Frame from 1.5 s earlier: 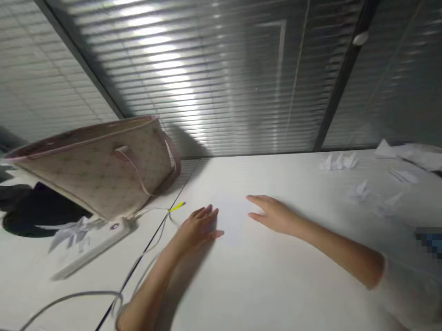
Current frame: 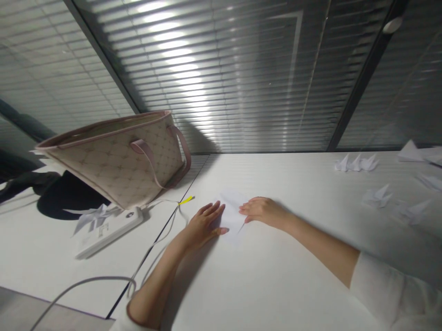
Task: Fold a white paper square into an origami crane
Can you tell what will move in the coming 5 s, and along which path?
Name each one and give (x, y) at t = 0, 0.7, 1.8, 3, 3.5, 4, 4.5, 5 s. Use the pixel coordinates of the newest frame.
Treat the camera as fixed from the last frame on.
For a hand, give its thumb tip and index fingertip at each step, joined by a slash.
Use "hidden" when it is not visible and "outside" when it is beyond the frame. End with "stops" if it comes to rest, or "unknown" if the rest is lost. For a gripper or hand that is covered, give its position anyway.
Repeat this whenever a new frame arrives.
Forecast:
white paper square (folded into a triangle): (233, 218) (254, 210) (309, 245) (315, 245) (316, 238) (330, 226) (336, 246) (334, 238)
flat white paper sheet: hidden (239, 205) (216, 212) stops
left hand: (227, 230)/(225, 206) (227, 215)/(243, 200) (243, 239)/(249, 215) (294, 256)/(296, 220) (293, 243)/(295, 228) (295, 246)/(308, 239) (299, 255)/(313, 249) (295, 253)/(319, 238)
right hand: (245, 221)/(238, 216) (280, 215)/(265, 215) (328, 253)/(313, 221) (331, 274)/(309, 228) (322, 257)/(307, 228) (339, 232)/(321, 208) (322, 228)/(322, 231) (326, 229)/(333, 235)

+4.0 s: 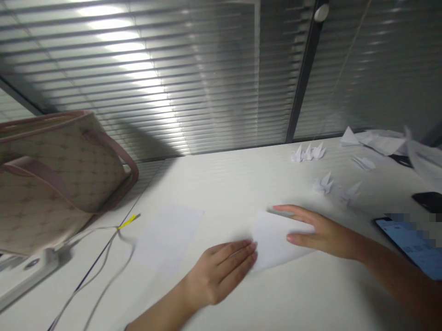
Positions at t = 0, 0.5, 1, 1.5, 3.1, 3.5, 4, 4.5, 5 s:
white paper square (folded into a triangle): (275, 241) (285, 258) (280, 252) (282, 255) (280, 264) (280, 268) (281, 273) (281, 271) (275, 264)
left hand: (242, 271)/(257, 257) (252, 275)/(267, 263) (246, 276)/(266, 255) (254, 286)/(271, 268) unknown
right hand: (288, 239)/(275, 212) (277, 234)/(278, 236) (279, 236)/(287, 239) (280, 235)/(290, 240) (280, 242)/(287, 248) (280, 242)/(285, 248) (281, 241)/(279, 244) (279, 244)/(277, 238) (268, 240)/(269, 241)

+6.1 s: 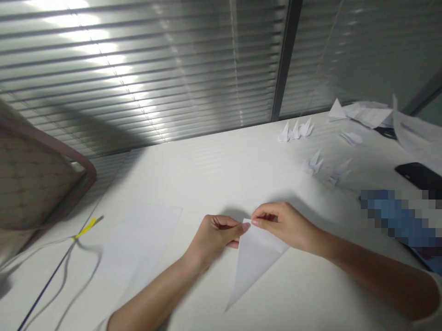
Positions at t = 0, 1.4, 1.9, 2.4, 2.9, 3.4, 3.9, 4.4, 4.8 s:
white paper square (folded into a triangle): (256, 255) (255, 254) (254, 254) (255, 255) (245, 236) (251, 231) (250, 223) stops
left hand: (252, 223)/(249, 234) (252, 225)/(250, 232) (251, 224)/(248, 233) (254, 225)/(250, 230) (237, 215)/(232, 221) (235, 215)/(232, 223) (232, 213)/(228, 219) (230, 212)/(226, 218) (229, 212)/(224, 214)
right hand: (252, 222)/(252, 229) (252, 222)/(251, 228) (252, 222)/(251, 228) (252, 223)/(250, 228) (269, 214)/(271, 215) (263, 211)/(261, 205) (273, 197)/(272, 203) (273, 196)/(272, 193) (279, 189)/(280, 194)

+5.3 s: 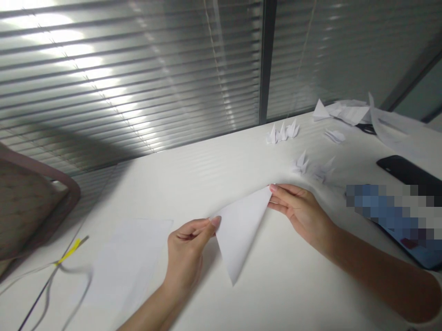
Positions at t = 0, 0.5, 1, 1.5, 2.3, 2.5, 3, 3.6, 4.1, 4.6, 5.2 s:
white paper square (folded into a triangle): (240, 227) (239, 227) (239, 227) (239, 227) (243, 230) (243, 232) (245, 234) (267, 269) (259, 288) (270, 298) (262, 283)
left hand: (219, 221)/(215, 224) (219, 221)/(213, 223) (220, 220)/(214, 225) (219, 218)/(213, 224) (223, 220)/(219, 231) (223, 221)/(219, 235) (224, 220)/(217, 238) (249, 241)/(245, 234) (249, 236)/(245, 252) (250, 237)/(246, 239) (229, 220)/(226, 228)
right hand: (270, 187)/(269, 190) (272, 188)/(270, 188) (272, 187)/(268, 188) (273, 187)/(269, 188) (269, 188)/(268, 196) (269, 188)/(269, 196) (268, 189)/(267, 197) (260, 205)/(263, 209) (242, 224)/(244, 229) (243, 237)/(249, 243) (242, 242)/(244, 245)

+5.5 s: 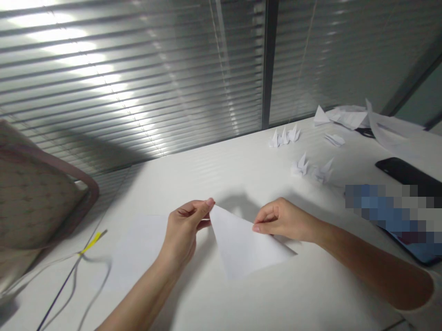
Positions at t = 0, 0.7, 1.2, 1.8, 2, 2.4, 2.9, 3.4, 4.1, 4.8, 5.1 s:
white paper square (folded into a triangle): (245, 246) (252, 249) (254, 266) (257, 266) (257, 267) (257, 267) (258, 268) (258, 269) (261, 291) stops
left hand: (216, 201)/(213, 211) (227, 252)/(231, 246) (259, 238)/(242, 259) (262, 239)/(254, 259) (263, 238)/(254, 258) (263, 242)/(252, 258) (265, 244)/(251, 259) (265, 244)/(252, 260) (256, 226)/(254, 236) (252, 225)/(251, 238) (254, 228)/(252, 238)
right hand: (252, 230)/(253, 234) (260, 217)/(261, 215) (250, 218)/(252, 223) (253, 210)/(256, 214) (253, 210)/(256, 215) (253, 209)/(251, 212) (255, 207)/(252, 210) (257, 207)/(253, 209) (245, 220)/(240, 222) (250, 208)/(241, 220) (245, 220)/(243, 225)

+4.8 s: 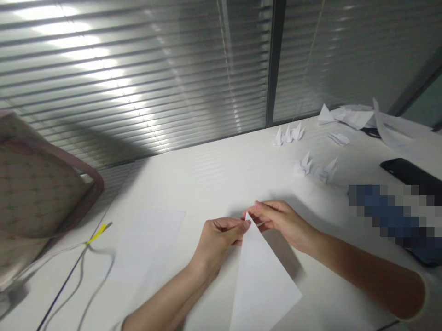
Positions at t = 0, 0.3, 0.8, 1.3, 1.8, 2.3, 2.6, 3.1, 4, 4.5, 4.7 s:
white paper square (folded into a triangle): (261, 282) (261, 285) (265, 286) (272, 273) (276, 262) (280, 238) (286, 224) (251, 235) (252, 242) stops
left hand: (254, 221)/(253, 233) (256, 224)/(253, 234) (258, 226)/(254, 234) (264, 232)/(263, 240) (268, 238)/(264, 243) (273, 246)/(266, 253) (265, 249)/(259, 257) (219, 240)/(234, 226) (258, 265)/(250, 223) (259, 259)/(249, 221) (254, 259)/(243, 223)
right hand: (252, 204)/(243, 216) (247, 215)/(244, 221) (247, 218)/(243, 224) (253, 209)/(250, 215) (257, 198)/(257, 203) (272, 179)/(270, 183) (283, 169)/(278, 173) (270, 203)/(271, 206) (259, 244)/(244, 218) (256, 247)/(245, 218) (263, 244)/(253, 215)

